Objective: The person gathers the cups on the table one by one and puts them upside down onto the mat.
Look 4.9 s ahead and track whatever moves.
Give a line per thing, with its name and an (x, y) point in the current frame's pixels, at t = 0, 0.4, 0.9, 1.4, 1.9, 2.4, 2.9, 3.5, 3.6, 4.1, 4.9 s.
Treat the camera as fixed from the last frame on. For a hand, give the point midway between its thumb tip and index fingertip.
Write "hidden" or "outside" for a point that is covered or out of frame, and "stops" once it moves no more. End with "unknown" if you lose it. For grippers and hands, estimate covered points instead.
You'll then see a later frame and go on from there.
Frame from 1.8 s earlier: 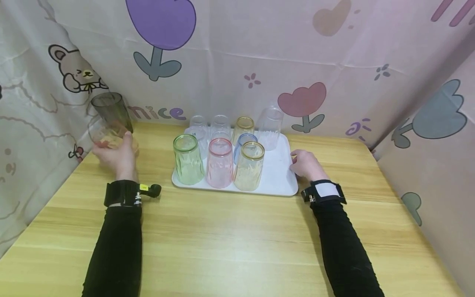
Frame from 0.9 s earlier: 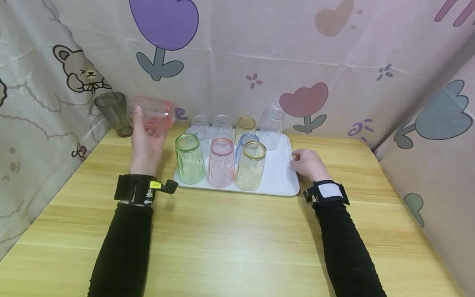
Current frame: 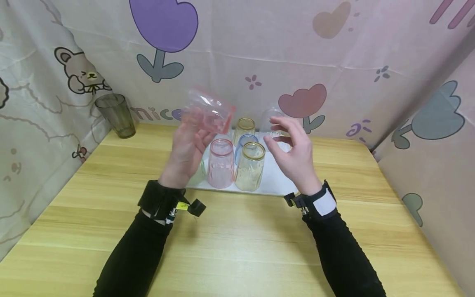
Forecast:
short pink transparent cup: (210, 111) (242, 127) (246, 131) (257, 124) (284, 118) (295, 124) (293, 138) (282, 152) (279, 153) (276, 154) (274, 153)
left hand: (204, 106) (235, 121) (240, 123) (228, 120) (191, 109) (161, 117) (171, 145) (180, 157) stops
right hand: (273, 128) (258, 136) (257, 138) (273, 129) (298, 116) (306, 114) (299, 124) (285, 138) (282, 140) (277, 142) (276, 140)

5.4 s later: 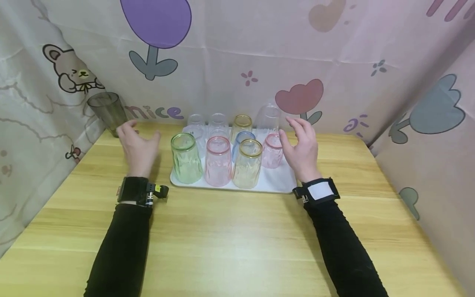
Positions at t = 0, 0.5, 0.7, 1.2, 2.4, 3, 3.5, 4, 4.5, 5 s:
tall smoky gray cup: (110, 114) (110, 114) (110, 114) (110, 113) (112, 107) (131, 92) (169, 90) (219, 101) (251, 111) (260, 115)
left hand: (147, 126) (110, 112) (106, 112) (106, 113) (103, 108) (130, 87) (165, 87) (215, 97) (253, 112) (262, 115)
right hand: (288, 124) (301, 135) (299, 145) (296, 156) (296, 160) (296, 160) (297, 160) (296, 160) (317, 120) (302, 112)

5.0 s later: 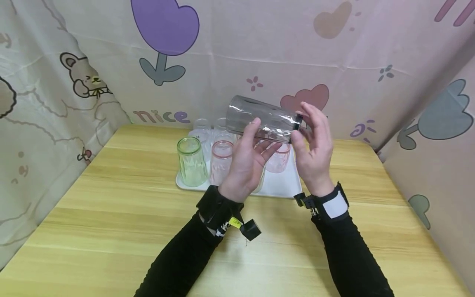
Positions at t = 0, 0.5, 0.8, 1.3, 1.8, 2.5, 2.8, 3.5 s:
tall smoky gray cup: (263, 120) (267, 120) (278, 118) (300, 119) (313, 135) (299, 163) (295, 168) (286, 171)
left hand: (266, 119) (270, 122) (261, 124) (215, 112) (160, 105) (171, 141) (179, 154) (183, 156)
right hand: (305, 116) (294, 122) (308, 118) (335, 109) (335, 110) (302, 142) (297, 150) (288, 156)

